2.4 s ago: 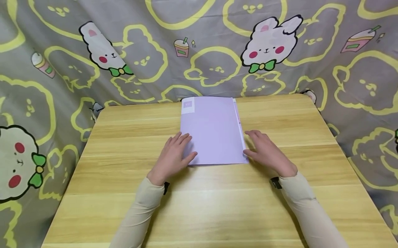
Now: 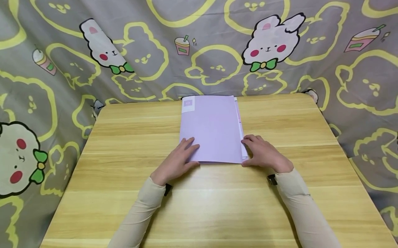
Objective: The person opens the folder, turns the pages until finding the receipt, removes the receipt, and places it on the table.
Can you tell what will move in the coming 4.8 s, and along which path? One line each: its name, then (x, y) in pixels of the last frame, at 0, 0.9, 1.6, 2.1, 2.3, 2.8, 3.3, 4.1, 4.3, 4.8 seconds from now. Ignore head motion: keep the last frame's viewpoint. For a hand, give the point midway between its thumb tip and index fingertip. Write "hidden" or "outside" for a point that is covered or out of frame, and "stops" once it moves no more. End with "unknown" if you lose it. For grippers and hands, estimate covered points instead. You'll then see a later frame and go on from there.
purple folder: (210, 129) (211, 127) (207, 124) (202, 126) (201, 127) (195, 127) (188, 127) (183, 126) stops
left hand: (199, 155) (197, 151) (187, 144) (180, 143) (178, 142) (172, 136) (153, 133) (121, 137) (120, 140) (125, 149)

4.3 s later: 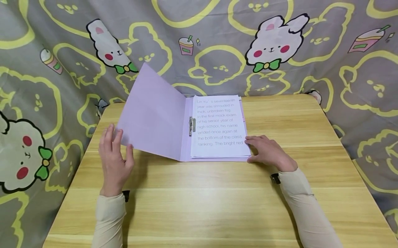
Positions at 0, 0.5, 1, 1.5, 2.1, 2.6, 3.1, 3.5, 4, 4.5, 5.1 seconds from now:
left hand: (124, 138) (128, 147) (143, 146) (159, 145) (179, 143) (182, 147) (180, 146) (178, 146) unknown
right hand: (248, 152) (248, 152) (248, 151) (248, 151) (249, 151) (248, 147) (247, 140) (248, 138) (248, 138) (246, 138) (246, 132)

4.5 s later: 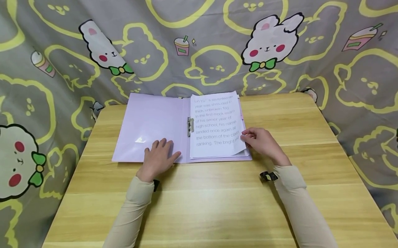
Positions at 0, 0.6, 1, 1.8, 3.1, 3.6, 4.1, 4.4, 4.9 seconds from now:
white page with large text: (217, 124) (218, 124) (217, 124) (212, 123) (191, 115) (193, 115) (198, 121) (185, 117) (170, 125)
right hand: (243, 137) (243, 131) (240, 124) (219, 126) (193, 125) (203, 111) (199, 103) (191, 106) (179, 123)

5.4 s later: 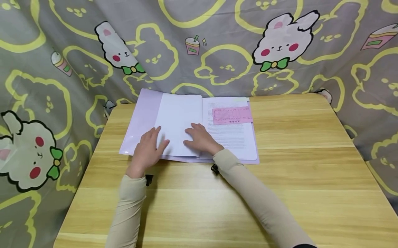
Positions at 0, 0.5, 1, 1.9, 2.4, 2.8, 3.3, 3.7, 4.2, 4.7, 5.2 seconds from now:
left hand: (163, 134) (171, 146) stops
right hand: (185, 136) (191, 139) (199, 139) (219, 125) (242, 117) (254, 112) stops

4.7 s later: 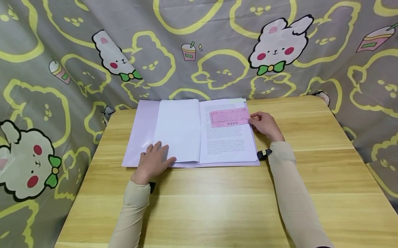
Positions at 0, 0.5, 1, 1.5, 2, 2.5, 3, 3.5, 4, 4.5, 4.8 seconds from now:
pink receipt: (230, 118) (230, 118) (237, 116) (247, 116) (263, 116) (273, 117) stops
right hand: (251, 118) (251, 118) (259, 116) (269, 115) (285, 115) (296, 118) (300, 120) (296, 116) (275, 113) (261, 132) (259, 143)

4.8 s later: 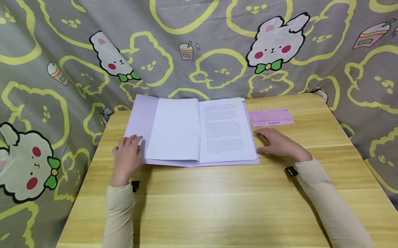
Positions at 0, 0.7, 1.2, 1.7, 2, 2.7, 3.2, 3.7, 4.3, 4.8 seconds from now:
purple folder: (190, 132) (190, 131) (191, 130) (191, 130) (192, 129) (197, 128) (204, 129) (213, 130) (217, 126) (222, 131)
white page with large text: (175, 129) (175, 129) (176, 127) (177, 126) (178, 125) (183, 121) (188, 117) (203, 118) (241, 132) hidden
left hand: (139, 143) (123, 138) (121, 133) (126, 132) (130, 130) (152, 130) (177, 136) (192, 144) (201, 152) (200, 159)

